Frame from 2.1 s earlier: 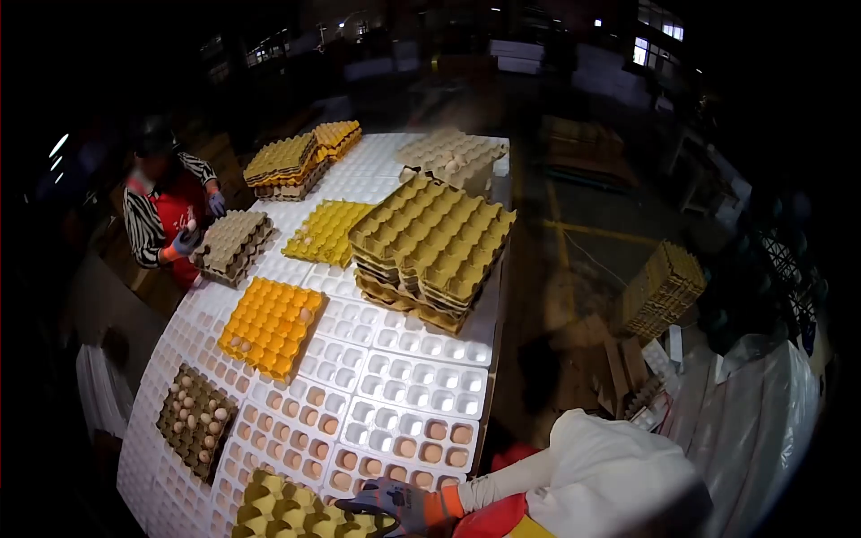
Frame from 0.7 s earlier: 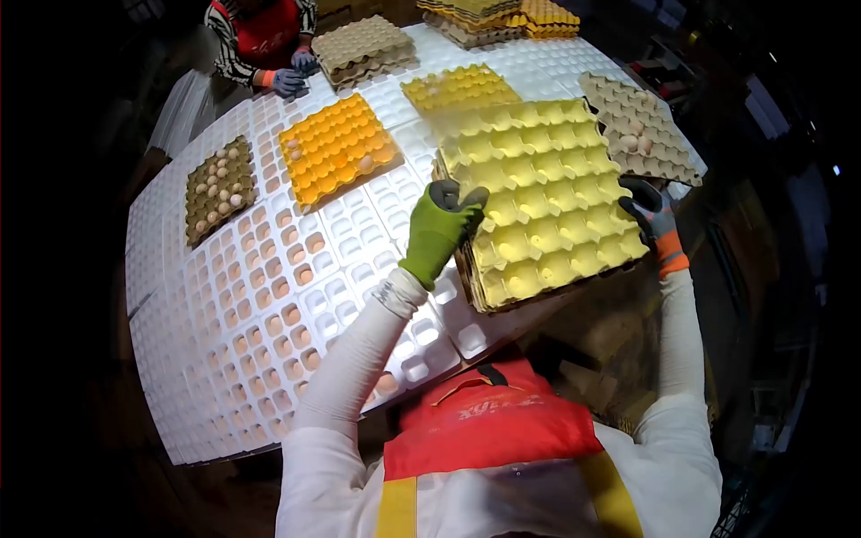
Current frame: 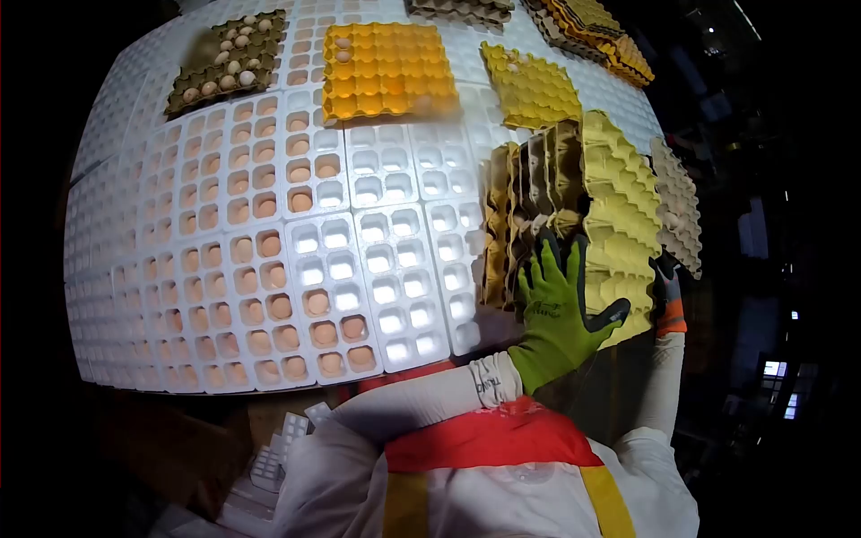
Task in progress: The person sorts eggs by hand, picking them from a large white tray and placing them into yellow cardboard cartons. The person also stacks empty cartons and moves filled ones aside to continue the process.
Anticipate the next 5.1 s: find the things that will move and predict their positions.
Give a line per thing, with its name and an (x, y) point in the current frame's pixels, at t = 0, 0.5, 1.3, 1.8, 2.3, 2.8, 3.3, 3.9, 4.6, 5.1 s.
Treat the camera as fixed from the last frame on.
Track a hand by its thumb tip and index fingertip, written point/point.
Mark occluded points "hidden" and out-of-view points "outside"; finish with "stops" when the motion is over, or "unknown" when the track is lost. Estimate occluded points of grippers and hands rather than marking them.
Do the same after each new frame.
stack of empty yellow egg trays: (601, 222) (604, 223) (455, 181) (175, 260) (163, 248) (170, 257) stops
pale cream egg: hidden hidden hidden (520, 283) (520, 283) (529, 282) (539, 280) (451, 136) (395, 138) (477, 205)
light brown egg: hidden hidden hidden hidden hidden hidden (588, 205) (549, 115) (422, 86) (422, 86)
left hand: (615, 307)/(567, 235) (610, 304)/(553, 248) (360, 314)/(287, 228) (120, 303)/(116, 287) (246, 239)/(249, 212) (529, 300)/(540, 273) (543, 283)/(550, 260) (463, 133)/(452, 116) (409, 139)/(387, 116) (507, 211)/(499, 194)
right hand: (651, 267)/(646, 254) (651, 281)/(649, 259) (566, 251)/(577, 207) (192, 286)/(219, 238) (536, 299)/(544, 279) (558, 298)/(558, 277) (610, 206)/(593, 190) (566, 107)/(554, 102) (460, 70)/(451, 56) (588, 203)/(588, 185)

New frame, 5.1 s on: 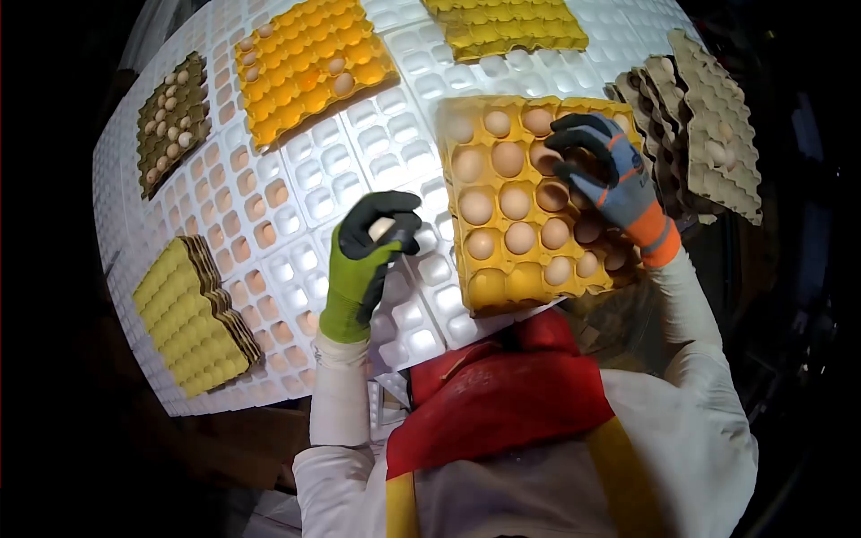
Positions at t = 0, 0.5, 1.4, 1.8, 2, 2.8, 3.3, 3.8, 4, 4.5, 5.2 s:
pale cream egg: (382, 229) (486, 254) (350, 211) (336, 187) (342, 153) (315, 98) stops
light brown egg: (519, 238) (529, 244) (379, 56) (359, 53) stops
pinkish brown egg: hidden hidden hidden (405, 69) (495, 138) (568, 186) (608, 217) (593, 195) (575, 172) (521, 119) (445, 60)
brown egg: (514, 202) (514, 202) (514, 202) (514, 202) (514, 202) (514, 202) (584, 179) (576, 152) hidden hidden hidden
off-white egg: (460, 129) (460, 129) (460, 129) (460, 129) (460, 129) (460, 129) (460, 129) (458, 124) (457, 122) (454, 117) (409, 35)
brown egg: hidden hidden hidden hidden hidden hidden hidden (532, 154) (462, 147) (313, 150) (289, 108)
left hand: (408, 235)/(408, 203) (493, 272)/(491, 240) (354, 218)/(323, 185) (339, 195)/(312, 155) (332, 160)/(331, 133) (485, 233)/(491, 190) (469, 196)/(466, 160) (481, 169)/(482, 149) (488, 173)/(485, 139) (305, 173)/(311, 148) (285, 113)/(274, 104)
right hand: (557, 172)/(552, 142) (548, 266)/(557, 231) (373, 72)/(373, 47) (404, 43)/(376, 41) (499, 158)/(474, 107) (574, 210)/(573, 182) (616, 191)/(578, 158) (577, 157)/(563, 140) (508, 119)/(495, 108) (470, 127)/(456, 96) (419, 29)/(408, 30)

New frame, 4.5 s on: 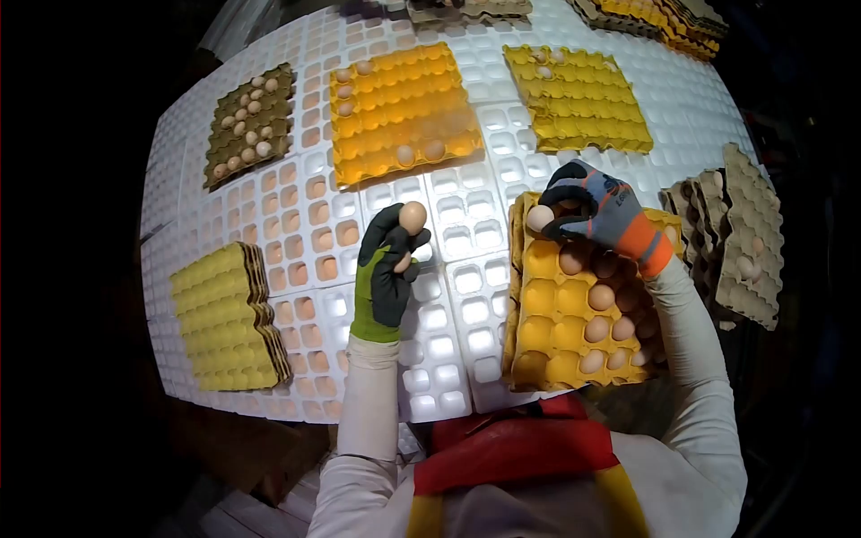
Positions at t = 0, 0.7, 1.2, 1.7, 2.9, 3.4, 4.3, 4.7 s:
pinkish brown egg: (597, 234) (545, 164) (653, 268) (661, 322) (604, 319) (625, 325) (662, 363) (659, 370)
brown egg: hidden hidden (642, 233) (644, 288) (585, 292) hidden hidden hidden
off-white egg: (540, 217) (513, 128) (672, 236) (671, 290) (607, 282) (629, 287) (671, 326) (669, 330)
brown egg: (412, 215) (381, 158) stops
light brown egg: (568, 224) (568, 224) (568, 224) (568, 224) (356, 167) stops
brown egg: hidden hidden hidden (566, 257) (566, 257) (566, 257) (569, 220) (569, 202)
left hand: (401, 235)/(408, 211) (377, 162)/(368, 149) (572, 234)/(575, 215) (577, 238)/(582, 214) (369, 178)/(351, 156) (543, 268)/(551, 229) (618, 230)/(618, 225) (608, 230)/(606, 206)
right hand: (552, 230)/(546, 199) (530, 130)/(515, 123) (678, 235)/(651, 212) (676, 291)/(653, 278) (621, 289)/(599, 265) (644, 298)/(624, 274) (687, 328)/(665, 316) (684, 339)/(667, 320)

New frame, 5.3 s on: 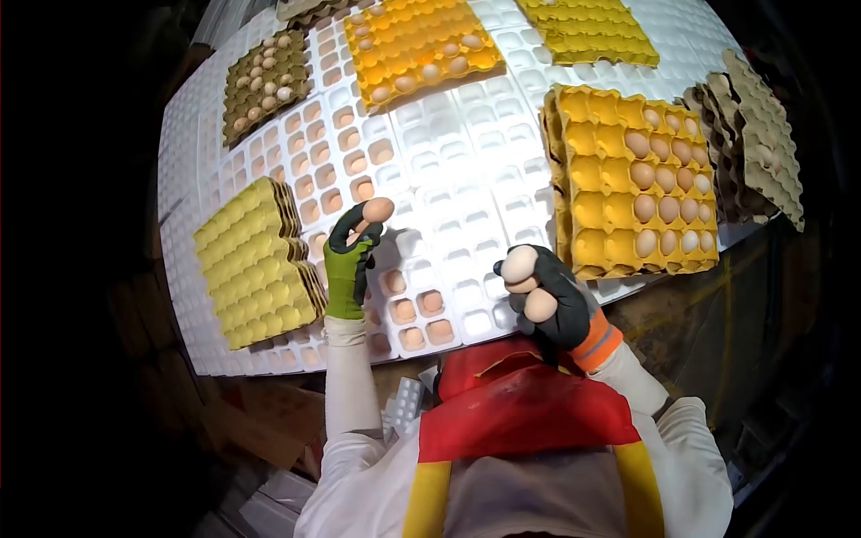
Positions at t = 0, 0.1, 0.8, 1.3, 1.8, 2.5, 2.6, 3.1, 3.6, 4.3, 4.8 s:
pinkish brown egg: (540, 305) (506, 285) hidden hidden hidden hidden hidden hidden hidden hidden hidden
brown egg: (522, 284) (490, 264) hidden hidden hidden hidden hidden hidden hidden hidden hidden
off-white egg: (519, 262) (486, 245) (458, 197) hidden hidden hidden hidden hidden hidden hidden hidden
brown egg: (378, 208) (389, 226) (416, 208) stops
tan egg: hidden hidden hidden hidden hidden (698, 277) (694, 281) (691, 265) (681, 236) hidden hidden
white egg: hidden hidden hidden (691, 242) (691, 242) (691, 242) (691, 242) (691, 243) (706, 264) (732, 262) (731, 265)
left hand: (385, 225)/(382, 206) (387, 241)/(378, 219) (394, 234)/(389, 207) (449, 217)/(449, 192) (662, 266)/(674, 247) (685, 268)/(684, 252) (687, 285)/(684, 263) (690, 274)/(688, 240) (678, 241)/(676, 207) (658, 237)/(665, 208) (671, 199)/(663, 185)
right hand: (546, 252)/(516, 253) (507, 246)/(491, 242) (473, 224)/(476, 200) (561, 280)/(569, 254) (674, 265)/(684, 242) (703, 293)/(707, 259) (694, 299)/(706, 266) (699, 261)/(712, 239) (715, 280)/(724, 253) (723, 259)/(735, 234) (723, 231)/(725, 210)

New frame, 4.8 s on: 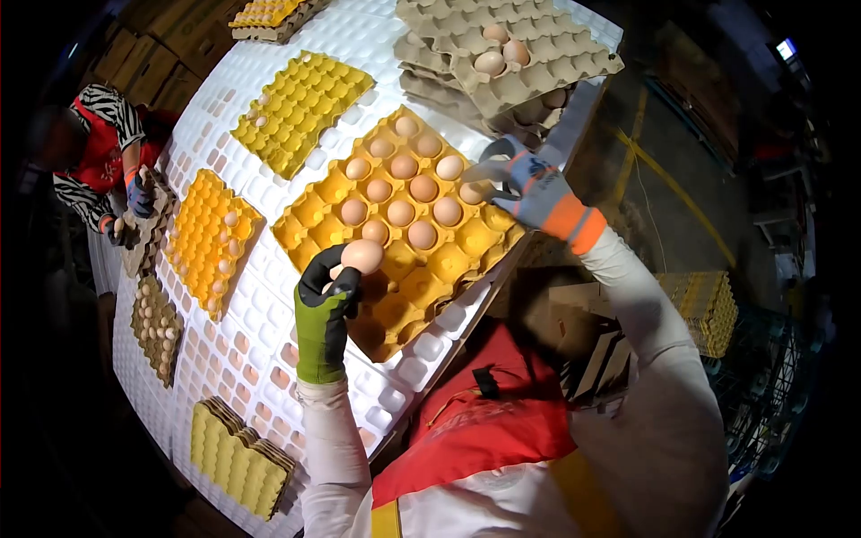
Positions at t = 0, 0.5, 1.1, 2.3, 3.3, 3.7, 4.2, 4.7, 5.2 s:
white egg: (532, 213) (524, 225) (426, 326) (220, 308) (211, 293) (221, 307) hidden hidden hidden
pinkish brown egg: (361, 257) (319, 284) (298, 353) (270, 439) (255, 422) (258, 416) (259, 411) (334, 392) hidden
tan egg: (498, 205) (497, 201) (383, 316) (200, 314) hidden hidden hidden hidden hidden
tan egg: (472, 192) (509, 183) (383, 286) (189, 304) hidden hidden hidden hidden hidden
left hand: (359, 269)/(357, 254) (300, 297)/(324, 271) (278, 369)/(290, 344) (279, 447)/(276, 437) (268, 428)/(260, 419) (264, 426)/(263, 415) (269, 420)/(257, 410) (303, 422)/(284, 407) (293, 427)/(280, 411)
right hand: (487, 198)/(474, 175) (525, 181)/(487, 178) (397, 327)/(375, 284) (192, 306)/(192, 301) (193, 286)/(187, 280) (212, 322)/(204, 304) (245, 394)/(243, 382) (340, 401)/(331, 379) (272, 401)/(272, 385)

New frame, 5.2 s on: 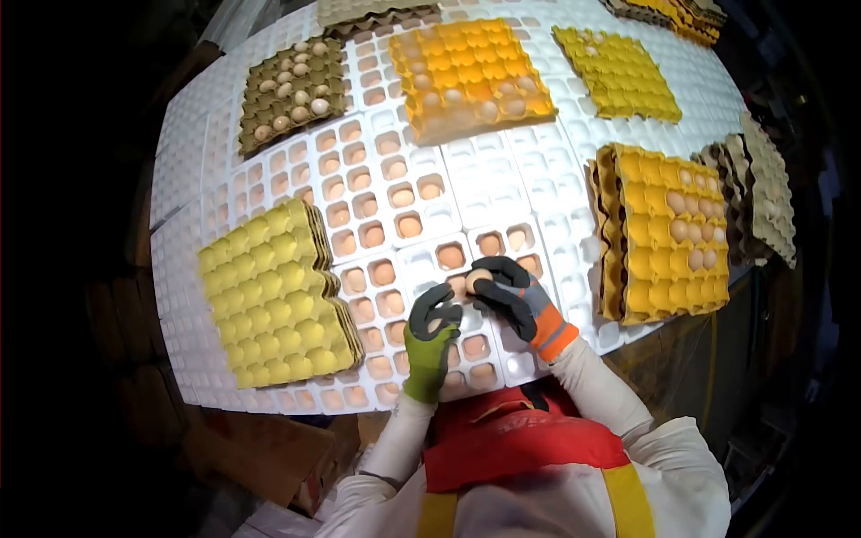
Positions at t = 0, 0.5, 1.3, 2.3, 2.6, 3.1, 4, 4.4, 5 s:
brown egg: hidden hidden (733, 259) (723, 236) (748, 240) (683, 275) (525, 332) (513, 335) (513, 335)
brown egg: hidden hidden (676, 203) (676, 203) (676, 203) (612, 260) (446, 368) (477, 354) hidden
left hand: (455, 322)/(445, 293) (408, 331)/(402, 312) (486, 291)/(481, 267) (714, 253)/(711, 227) (694, 241)/(698, 221) (677, 215)/(682, 192) (450, 382)/(432, 364) (486, 361)/(482, 335) (557, 375)/(565, 359)
right hand: (479, 280)/(477, 261) (462, 88)/(468, 67) (689, 306)/(706, 284) (716, 244)/(722, 230) (752, 244)/(739, 232) (703, 244)/(706, 231) (537, 350)/(537, 323) (532, 334)/(531, 311) (593, 372)/(594, 359)

